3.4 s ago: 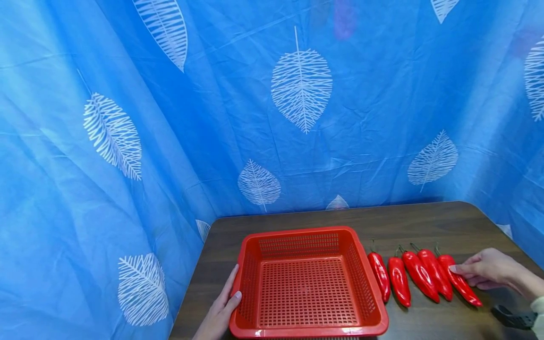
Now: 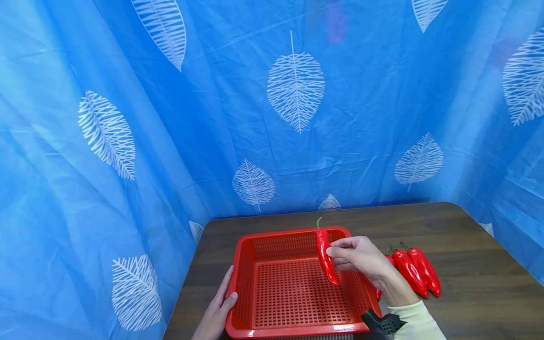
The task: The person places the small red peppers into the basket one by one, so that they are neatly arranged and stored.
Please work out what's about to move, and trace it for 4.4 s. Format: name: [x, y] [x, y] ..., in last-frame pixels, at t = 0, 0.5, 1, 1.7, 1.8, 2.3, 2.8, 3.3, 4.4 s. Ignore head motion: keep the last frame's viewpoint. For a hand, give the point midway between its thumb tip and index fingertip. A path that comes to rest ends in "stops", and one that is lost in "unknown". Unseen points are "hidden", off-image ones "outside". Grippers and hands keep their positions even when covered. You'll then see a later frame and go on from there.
small red pepper: [326, 256] [288, 262] [268, 270] [260, 286] [260, 287] [257, 301] stops
right hand: [330, 250] [291, 258] [270, 269] [264, 286] [264, 287] [262, 292] [263, 289] [271, 278] [349, 247]

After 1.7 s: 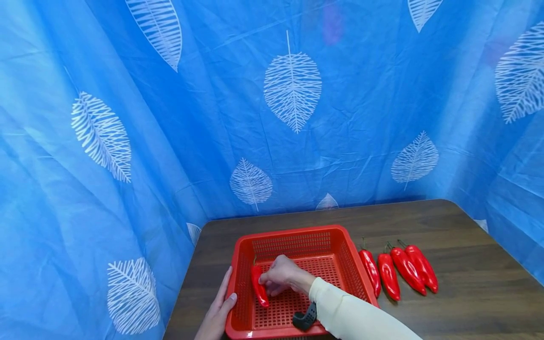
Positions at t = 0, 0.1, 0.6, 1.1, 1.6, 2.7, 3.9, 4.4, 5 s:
small red pepper: [259, 286] [259, 287] [256, 302] stops
right hand: [263, 286] [263, 288] [261, 293] [263, 289] [270, 278] [347, 245] [450, 253] [442, 256] [433, 259]

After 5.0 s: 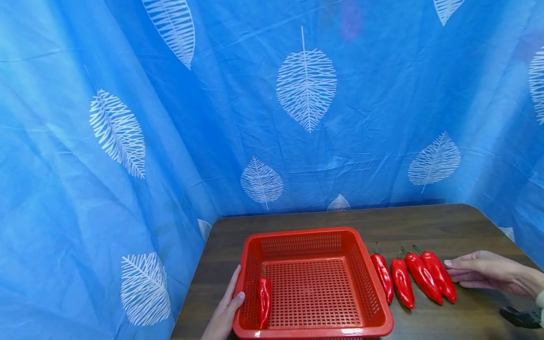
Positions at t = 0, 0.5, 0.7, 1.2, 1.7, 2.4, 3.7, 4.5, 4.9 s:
small red pepper: [439, 275] [439, 275] [439, 275] [442, 277] [448, 276] [421, 246] [305, 256] [281, 276] [280, 289]
right hand: [452, 267] [443, 269] [443, 269] [447, 271] [454, 269] [432, 237] [312, 248] [286, 270] [283, 283]

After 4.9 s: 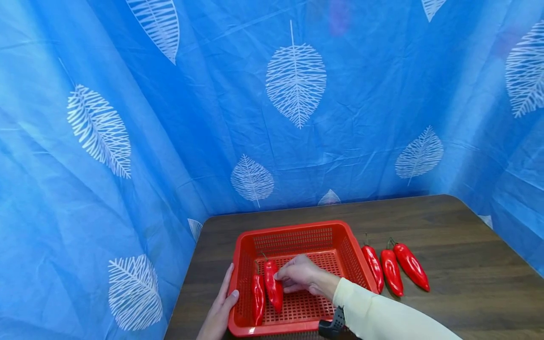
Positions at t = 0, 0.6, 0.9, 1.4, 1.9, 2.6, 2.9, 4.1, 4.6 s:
right hand: [276, 280] [277, 289] [275, 292] [276, 292] [280, 286] [297, 267] [309, 257] [401, 244] [430, 244]

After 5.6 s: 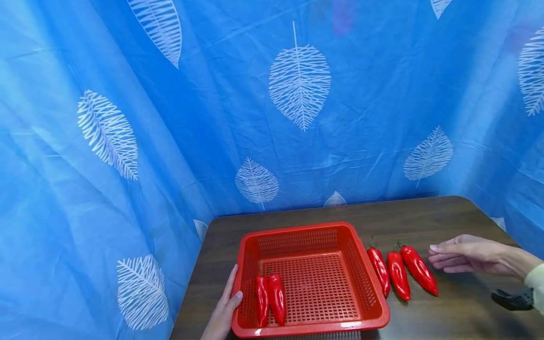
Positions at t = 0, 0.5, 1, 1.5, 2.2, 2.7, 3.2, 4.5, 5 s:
small red pepper: [419, 269] [419, 269] [419, 271] [418, 271] [425, 264] [408, 258] [390, 252] [295, 283] [287, 293]
right hand: [436, 253] [428, 258] [421, 260] [420, 262] [431, 257] unknown

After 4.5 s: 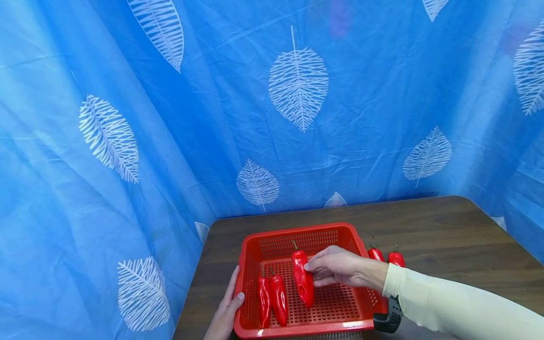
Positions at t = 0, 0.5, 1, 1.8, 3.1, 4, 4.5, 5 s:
small red pepper: [303, 277] [294, 288] [294, 298] [290, 302] stops
right hand: [305, 269] [297, 283] [295, 292] [299, 293] [350, 281] [410, 263] [419, 267] [412, 269]

